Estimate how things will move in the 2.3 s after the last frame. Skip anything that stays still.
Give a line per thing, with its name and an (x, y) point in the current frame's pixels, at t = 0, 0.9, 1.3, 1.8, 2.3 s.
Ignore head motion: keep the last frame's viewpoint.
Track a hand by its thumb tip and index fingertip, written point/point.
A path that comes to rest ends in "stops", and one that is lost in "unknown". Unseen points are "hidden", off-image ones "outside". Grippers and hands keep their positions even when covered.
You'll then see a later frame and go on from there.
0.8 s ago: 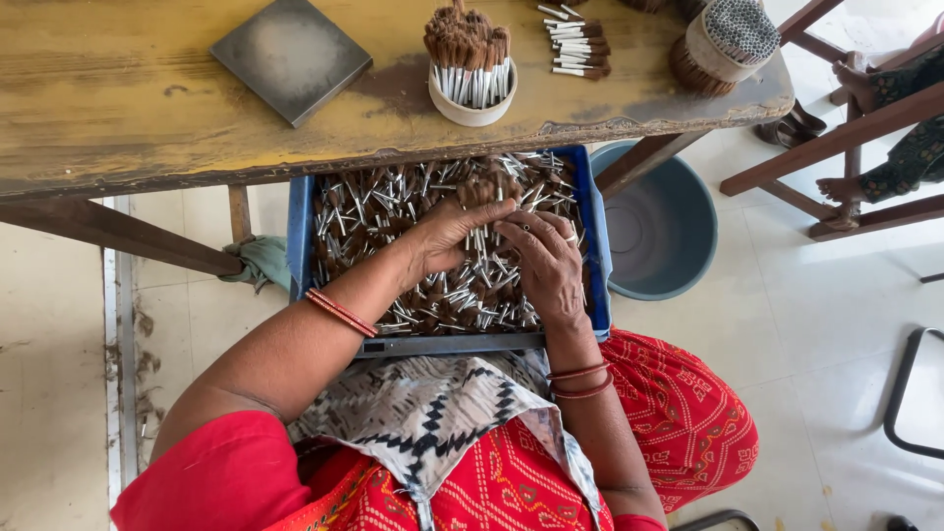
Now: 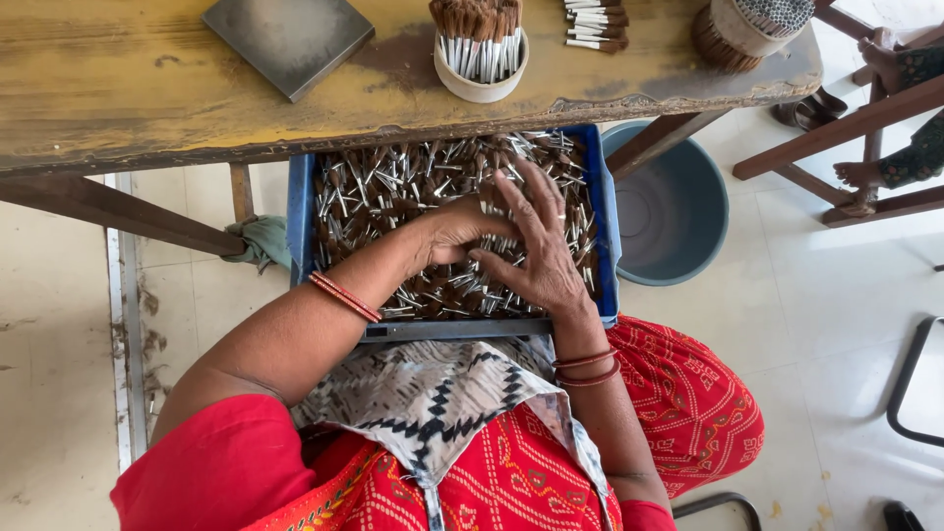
bunch of brown brush heads with metal ferrules: (494, 204) (500, 208) (488, 191) (490, 184) (495, 198)
left hand: (517, 236)/(529, 212) (523, 232)/(521, 201) (520, 218)/(511, 196) (512, 197)/(515, 188) (517, 232)/(526, 200)
right hand: (479, 257)/(495, 181) (523, 208)/(531, 182) (523, 213)/(527, 199) (517, 217)/(526, 200) (483, 250)/(500, 177)

